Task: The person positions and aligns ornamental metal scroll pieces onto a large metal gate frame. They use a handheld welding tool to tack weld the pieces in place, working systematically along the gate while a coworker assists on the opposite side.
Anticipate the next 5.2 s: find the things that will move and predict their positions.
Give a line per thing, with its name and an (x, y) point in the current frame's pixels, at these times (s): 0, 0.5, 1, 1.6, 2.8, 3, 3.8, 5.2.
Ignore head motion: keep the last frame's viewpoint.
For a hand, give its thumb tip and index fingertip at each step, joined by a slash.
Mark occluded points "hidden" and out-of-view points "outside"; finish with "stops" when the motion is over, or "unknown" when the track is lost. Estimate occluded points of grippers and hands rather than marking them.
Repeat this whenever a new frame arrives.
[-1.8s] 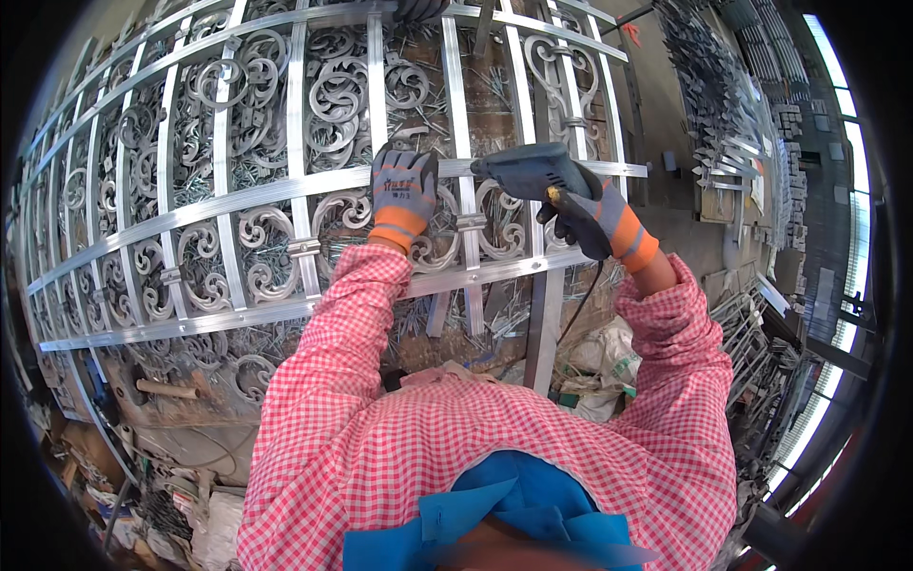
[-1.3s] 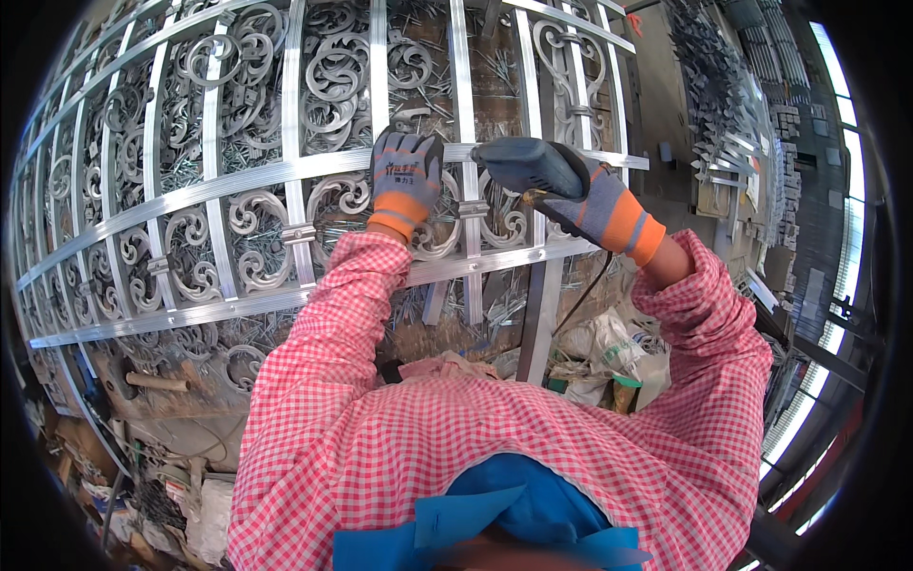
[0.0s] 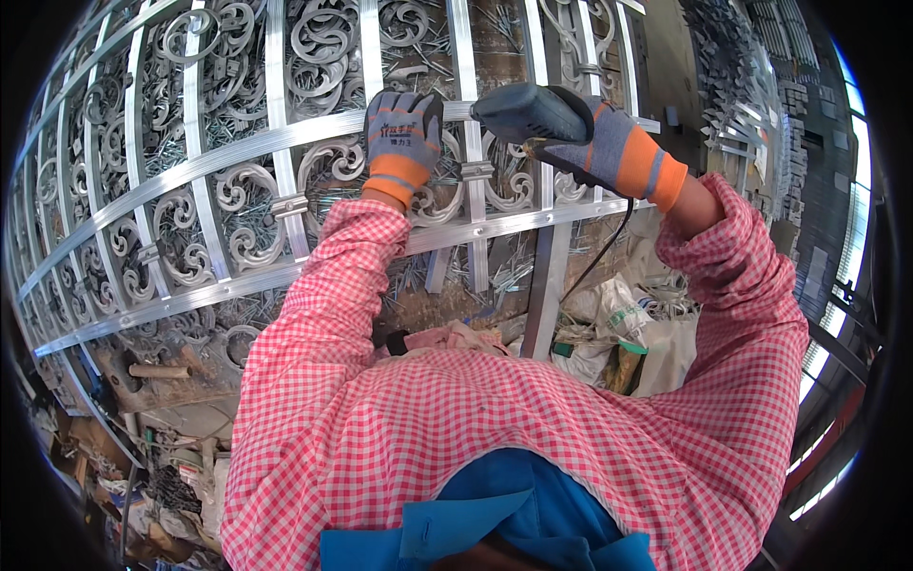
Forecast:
blue-gray corded electric drill: (528, 116) (520, 112) (666, 191) (597, 367) (593, 370) (597, 369) (428, 439) (359, 431)
left hand: (435, 118)/(429, 98) (429, 115)/(427, 97) (423, 108)/(413, 93) (398, 49)/(392, 41) (447, 98)/(439, 75) (448, 97)/(439, 71) (351, 423)/(358, 403) (345, 414)/(360, 408)
right hand: (535, 155)/(541, 108) (527, 151)/(535, 99) (686, 246)/(664, 193) (609, 405)/(588, 368) (601, 410)/(580, 377) (605, 409)/(583, 373) (429, 474)/(432, 434) (506, 388)/(510, 385)

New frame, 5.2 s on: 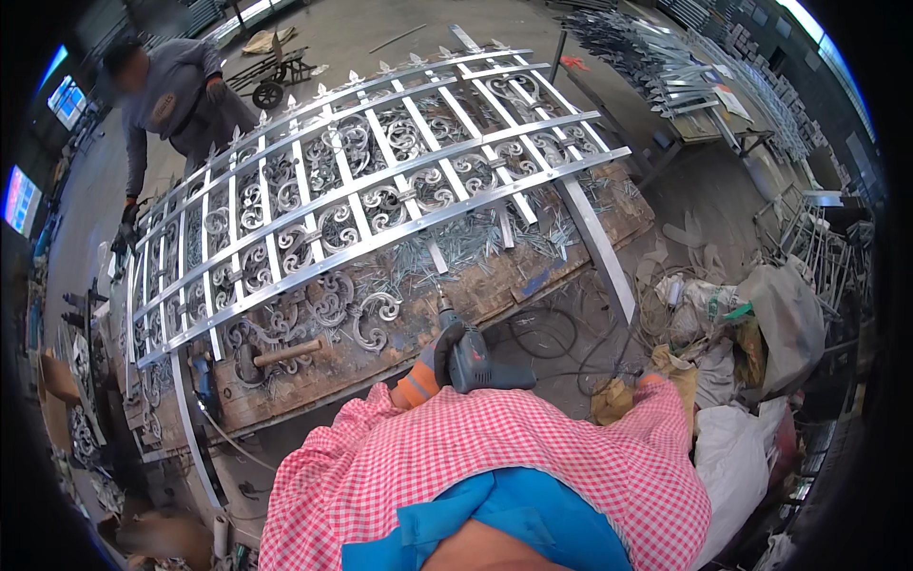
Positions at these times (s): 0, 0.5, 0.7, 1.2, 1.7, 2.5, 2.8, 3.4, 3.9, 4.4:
blue-gray corded electric drill: (472, 360) (433, 375) (430, 381) (329, 377) (307, 312) (252, 301) (239, 271) (239, 222) (238, 226) (226, 232)
left hand: (454, 324)/(469, 334) (393, 354)/(408, 347) (390, 359)/(406, 349) (305, 362)/(322, 359) (260, 336)/(264, 326) (239, 266)/(237, 257) (236, 264)/(234, 261) stops
right hand: (633, 384)/(637, 386) (554, 356)/(551, 346) (504, 317)/(493, 296) (345, 415)/(332, 358) (316, 348)/(316, 333) (230, 339)/(271, 294) (225, 301)/(252, 258) (228, 231)/(250, 222) (230, 228)/(249, 222) (216, 240)/(236, 226)

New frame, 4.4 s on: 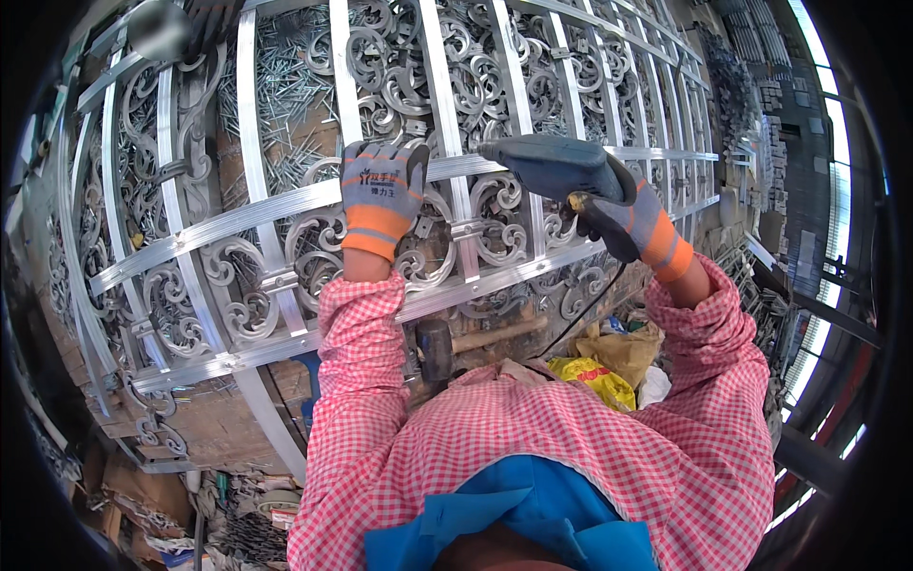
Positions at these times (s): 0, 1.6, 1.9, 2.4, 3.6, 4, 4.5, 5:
blue-gray corded electric drill: (558, 170) (535, 192) (527, 196) (522, 180) (646, 242) (637, 341) (634, 360) (642, 378)
left hand: (418, 162)/(406, 156) (428, 169)/(415, 158) (432, 174)/(417, 166) (429, 178)/(421, 165) (368, 140)/(362, 123) (324, 103)/(325, 96) (413, 149)/(415, 127) (425, 136)/(427, 126)
right hand: (576, 202)/(568, 162) (547, 250)/(537, 160) (550, 255)/(532, 157) (549, 240)/(522, 147) (668, 305)/(658, 215) (651, 384)/(630, 348) (653, 394)/(624, 366) (654, 404)/(628, 383)

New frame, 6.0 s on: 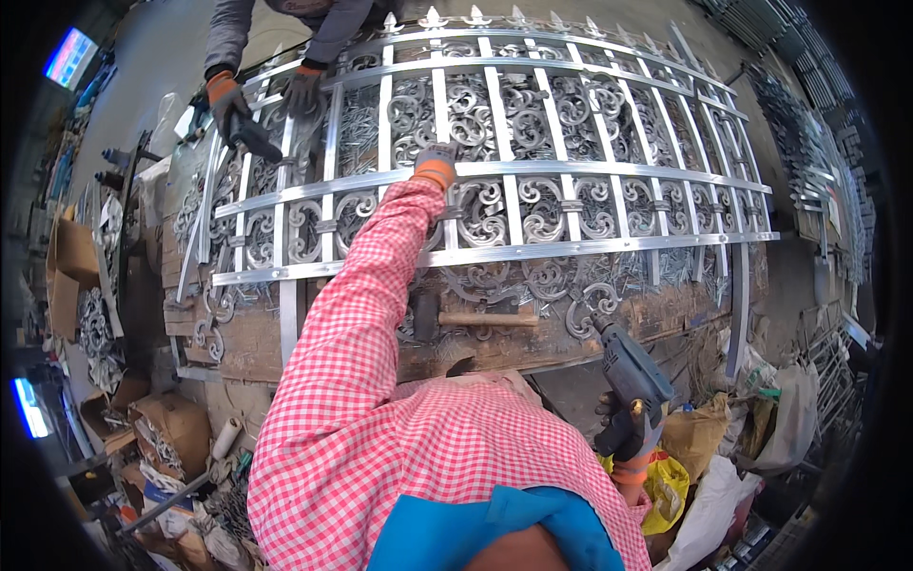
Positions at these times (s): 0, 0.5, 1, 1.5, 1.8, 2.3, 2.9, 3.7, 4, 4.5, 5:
blue-gray corded electric drill: (633, 371) (632, 375) (636, 377) (631, 370) (632, 356) (603, 328) (614, 296) (618, 288) (596, 296) (616, 300) (616, 300)
large heart-shaped metal scroll ornament: (211, 320) (211, 320) (211, 320) (211, 320) (211, 320) (211, 320) (211, 320) (211, 320) (211, 320) (219, 310) (234, 252)
left hand: (452, 163)/(452, 153) (450, 167)/(450, 157) (444, 167)/(439, 152) (447, 174)/(432, 160) (416, 228)/(402, 211) (355, 330)/(345, 319) (409, 355)/(399, 342) (320, 297)/(306, 286) (230, 246)/(225, 246) (239, 244)/(240, 228) (231, 270)/(229, 252)
right hand: (638, 403)/(627, 384) (634, 405)/(624, 382) (631, 404)/(628, 377) (622, 399)/(628, 371) (614, 380)/(635, 349) (583, 354)/(612, 319) (602, 321)/(625, 288) (607, 318)/(628, 296) (586, 323)/(601, 294) (618, 407)/(638, 395) (599, 393)/(611, 383)

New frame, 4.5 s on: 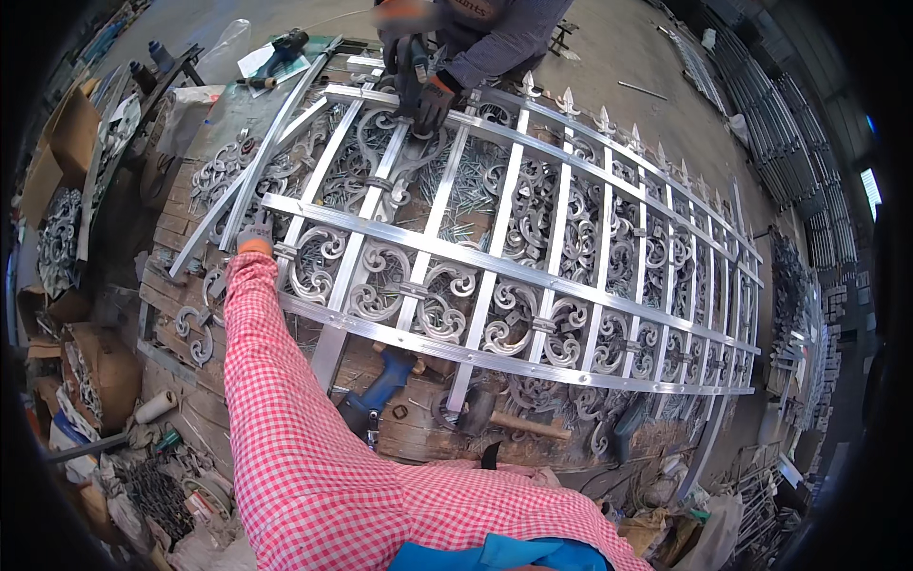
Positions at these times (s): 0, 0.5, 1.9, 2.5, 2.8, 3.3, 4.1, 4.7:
large heart-shaped metal scroll ornament: (211, 297) (252, 238) (229, 333) (380, 415) (386, 411) (438, 406) (483, 376) (490, 358)
left hand: (264, 235)/(271, 216) (244, 259)/(248, 238) (261, 348)/(257, 319) (463, 409)/(444, 384) (477, 441)/(455, 416) (527, 430)/(509, 409) (562, 407)/(550, 404) (572, 419)/(551, 409)
right hand: (588, 510)/(606, 503) (578, 497)/(588, 489) (641, 320)/(652, 306) (700, 271)/(703, 269) (672, 246)/(682, 228) (659, 290)/(662, 278) (640, 276)/(639, 265) (686, 291)/(691, 276)

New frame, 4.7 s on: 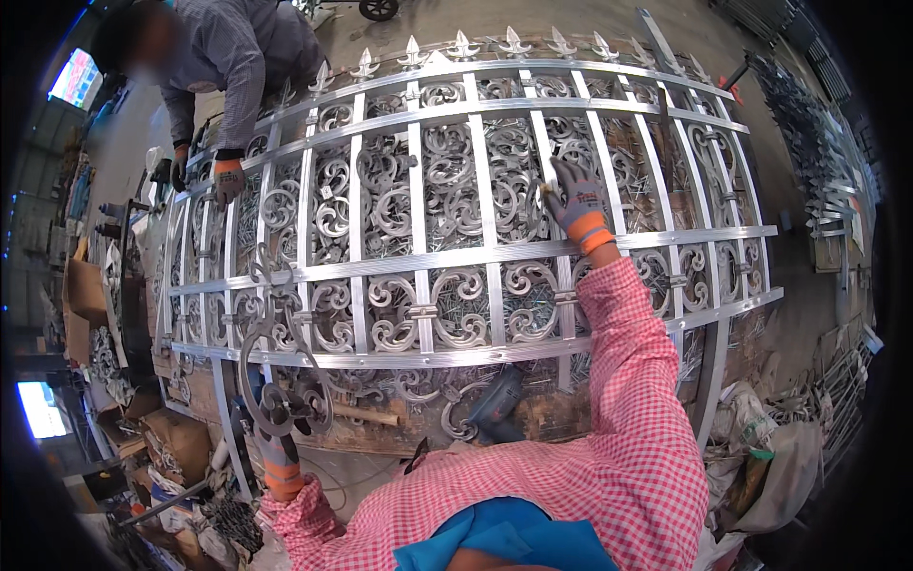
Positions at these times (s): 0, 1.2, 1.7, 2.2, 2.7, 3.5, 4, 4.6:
large heart-shaped metal scroll ornament: (282, 357) (267, 386) (268, 393) (260, 387) (354, 365) (458, 324) (470, 201) (531, 138)
left hand: (273, 410)/(280, 400) (272, 434)/(274, 417) (275, 441)/(279, 428) (290, 435)/(282, 420) (337, 415)/(341, 398) (333, 351)/(316, 328) (345, 316)/(315, 301) (343, 321)/(317, 306)
right hand: (553, 191)/(554, 166) (377, 197)/(372, 158) (380, 228)/(373, 200) (401, 229)/(399, 211) (432, 352)/(401, 305) (506, 387)/(526, 346) (500, 215)/(511, 215) (550, 179)/(522, 184)

